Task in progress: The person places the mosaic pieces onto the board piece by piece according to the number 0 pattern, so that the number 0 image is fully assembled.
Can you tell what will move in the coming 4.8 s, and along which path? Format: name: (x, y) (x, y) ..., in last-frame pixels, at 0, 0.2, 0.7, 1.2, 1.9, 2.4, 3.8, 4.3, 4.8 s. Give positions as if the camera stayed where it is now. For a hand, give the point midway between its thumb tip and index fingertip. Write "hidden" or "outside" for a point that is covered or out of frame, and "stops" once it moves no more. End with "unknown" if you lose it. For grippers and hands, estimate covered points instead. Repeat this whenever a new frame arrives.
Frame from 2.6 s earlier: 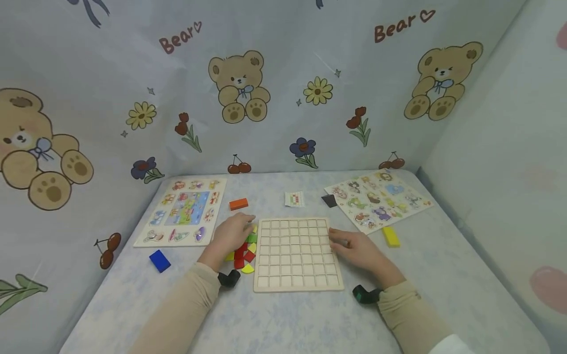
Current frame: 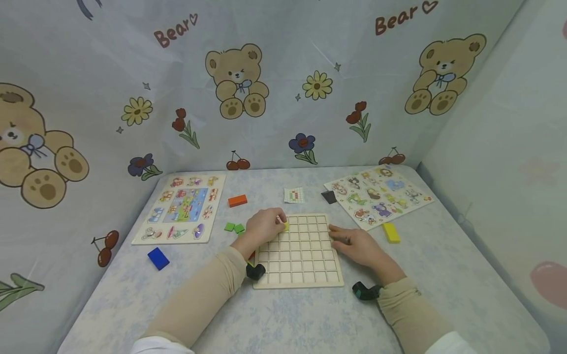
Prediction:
red square tile: (242, 243) (242, 243) (242, 243) (242, 243) (242, 242) (237, 235) (295, 227) stops
left hand: (289, 226) (290, 226) (264, 213) (243, 244) (245, 244) (245, 241) (297, 224) (263, 226) (256, 244)

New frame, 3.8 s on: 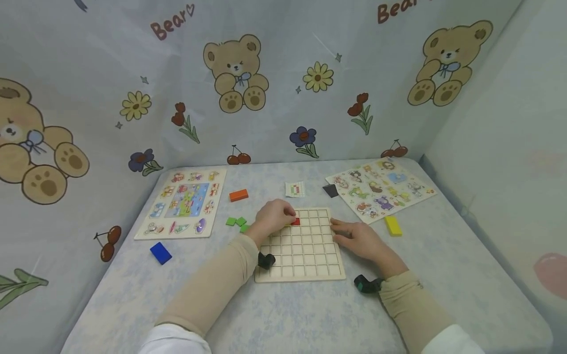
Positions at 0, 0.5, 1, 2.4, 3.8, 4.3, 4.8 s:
yellow quarter-circle tile: (253, 240) (253, 240) (255, 239) (275, 231) (306, 223) stops
left hand: (299, 218) (264, 221) (258, 239) (278, 223) (310, 221) (262, 205) (233, 218)

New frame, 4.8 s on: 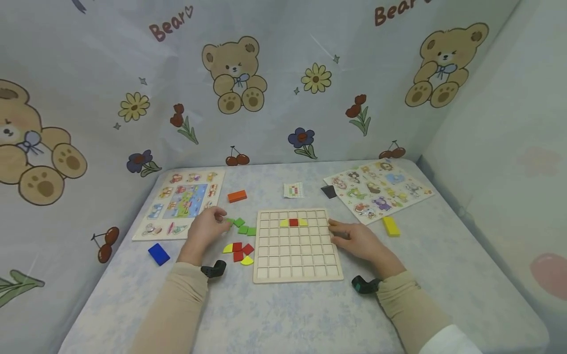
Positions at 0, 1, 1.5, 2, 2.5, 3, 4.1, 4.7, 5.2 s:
green square tile: (232, 221) (231, 218) (270, 229) (286, 234) stops
green square tile: (239, 222) (239, 222) (239, 222) (239, 222) (239, 222) (239, 222) (240, 222) (267, 227) (286, 243)
left hand: (232, 219) (234, 219) (272, 229) (287, 236) (286, 235) (277, 223) (241, 224) (268, 230) (288, 246)

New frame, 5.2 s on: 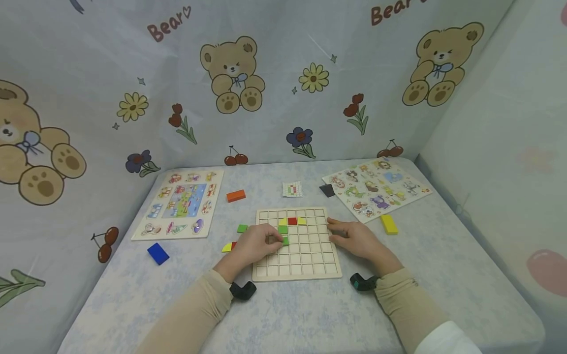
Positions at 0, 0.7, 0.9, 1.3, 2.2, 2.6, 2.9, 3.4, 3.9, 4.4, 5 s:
green square tile: (242, 228) (243, 228) (243, 228) (243, 228) (254, 229) (278, 246) (283, 250) stops
yellow quarter-circle tile: (227, 248) (227, 248) (227, 248) (227, 248) (227, 248) (227, 248) (227, 248) (227, 248) (227, 248) (230, 245) (237, 232)
left hand: (287, 245) (274, 230) (253, 219) (245, 228) (256, 231) (281, 248) (286, 254) (287, 252) (246, 215) (233, 245) (241, 237)

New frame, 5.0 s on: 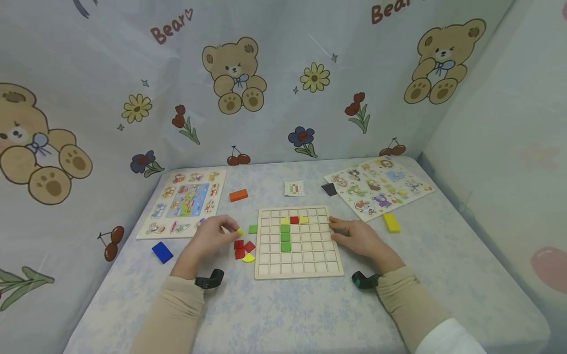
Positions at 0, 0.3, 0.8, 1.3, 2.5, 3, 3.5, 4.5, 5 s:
yellow quarter-circle tile: (239, 231) (276, 244) (287, 255) stops
green square tile: (253, 229) (253, 229) (253, 229) (253, 229) (253, 229) (253, 228) (258, 226) (299, 256) (298, 256)
left hand: (243, 236) (277, 245) (290, 260) (290, 264) (253, 223) (256, 229) (260, 228) (302, 261) (302, 262)

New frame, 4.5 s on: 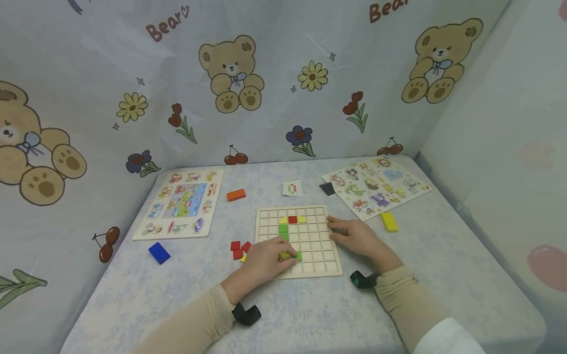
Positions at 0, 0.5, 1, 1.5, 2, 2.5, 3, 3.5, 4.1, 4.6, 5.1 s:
red square tile: (246, 247) (246, 247) (246, 247) (246, 247) (246, 241) (249, 236) (280, 234) (299, 230) (304, 228) stops
left hand: (300, 261) (300, 262) (283, 240) (253, 234) (250, 243) (254, 238) (285, 234) (303, 231) (309, 231) (269, 219) (239, 244)

